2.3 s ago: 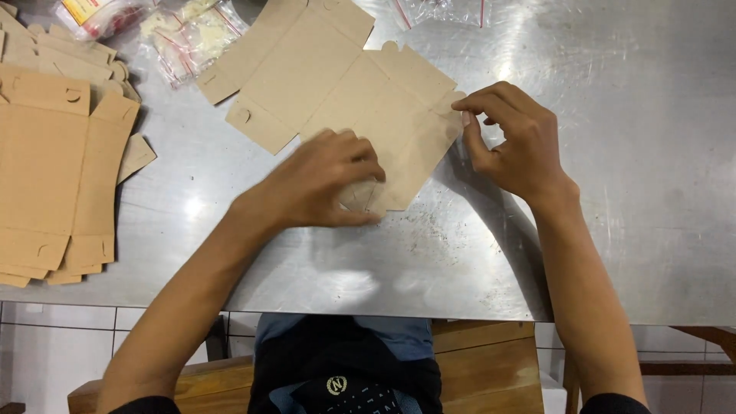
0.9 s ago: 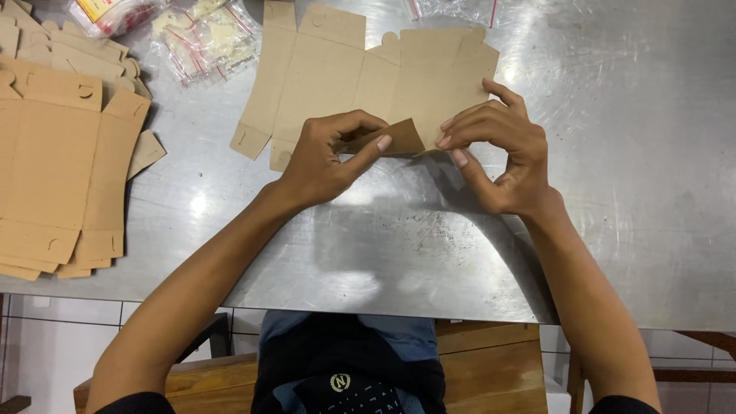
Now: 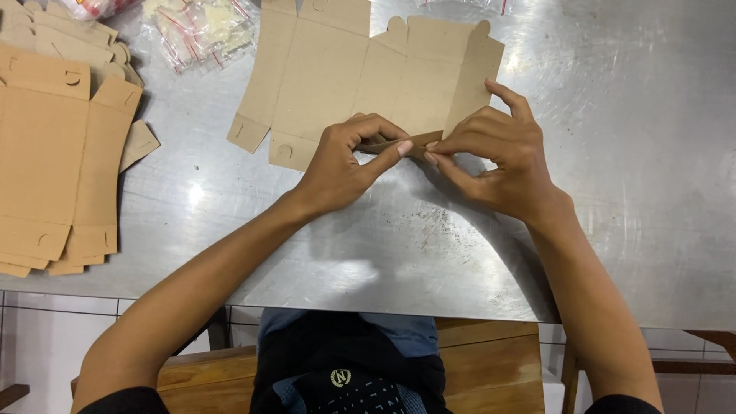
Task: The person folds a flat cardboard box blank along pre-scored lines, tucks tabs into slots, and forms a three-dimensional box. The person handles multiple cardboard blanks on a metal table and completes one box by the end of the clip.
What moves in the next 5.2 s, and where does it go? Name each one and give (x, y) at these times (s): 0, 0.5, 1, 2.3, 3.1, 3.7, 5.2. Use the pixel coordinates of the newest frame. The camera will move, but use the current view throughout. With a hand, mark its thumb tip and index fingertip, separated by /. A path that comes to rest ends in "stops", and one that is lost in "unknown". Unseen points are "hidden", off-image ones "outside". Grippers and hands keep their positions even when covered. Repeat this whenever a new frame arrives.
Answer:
left hand: (408, 146)/(414, 143) (409, 146)/(416, 142) (411, 153)/(419, 147) (415, 160)/(422, 152) (415, 156)/(421, 151) stops
right hand: (430, 151)/(435, 155) (432, 149)/(436, 147) (433, 149)/(431, 126) (422, 159)/(436, 152) (426, 157)/(434, 156) (418, 164)/(433, 163) (528, 80)/(531, 40)

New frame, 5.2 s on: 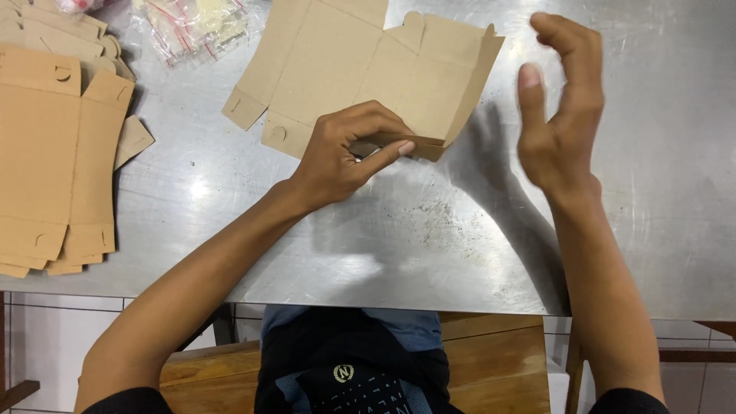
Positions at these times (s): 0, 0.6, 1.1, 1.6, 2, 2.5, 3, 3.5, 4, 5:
brown cardboard box blank: (377, 82) (378, 106) (369, 101) (324, 112) (327, 105) (333, 111) (343, 129) (337, 122) (336, 121) (329, 117)
left hand: (411, 146)/(415, 137) (425, 190)/(438, 194) (432, 203)/(430, 163) (403, 131)/(412, 145) (403, 127)/(411, 130) (410, 148)/(423, 139) (376, 170)/(417, 172) (418, 172)/(419, 148) (417, 166)/(434, 131) (417, 164)/(425, 141)
right hand: (532, 64)/(535, 21) (494, 102)/(525, 29) (503, 82)/(528, 35) (448, 151)/(446, 175) (481, 113)/(482, 120) (476, 171)/(445, 131) (456, 166)/(452, 153) (454, 158)/(460, 138) (447, 157)/(449, 137) (436, 163)/(437, 138)

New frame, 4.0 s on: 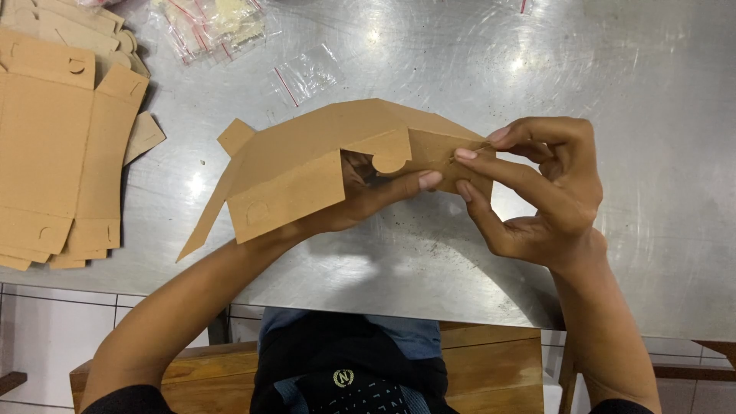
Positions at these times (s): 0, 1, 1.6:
brown cardboard box blank: (354, 129) (348, 125) (344, 112)
left hand: (434, 178)/(451, 143) (434, 176)/(442, 153) (432, 172)/(434, 160)
right hand: (463, 170)/(467, 150) (452, 175)/(455, 151) (427, 194)/(460, 101)

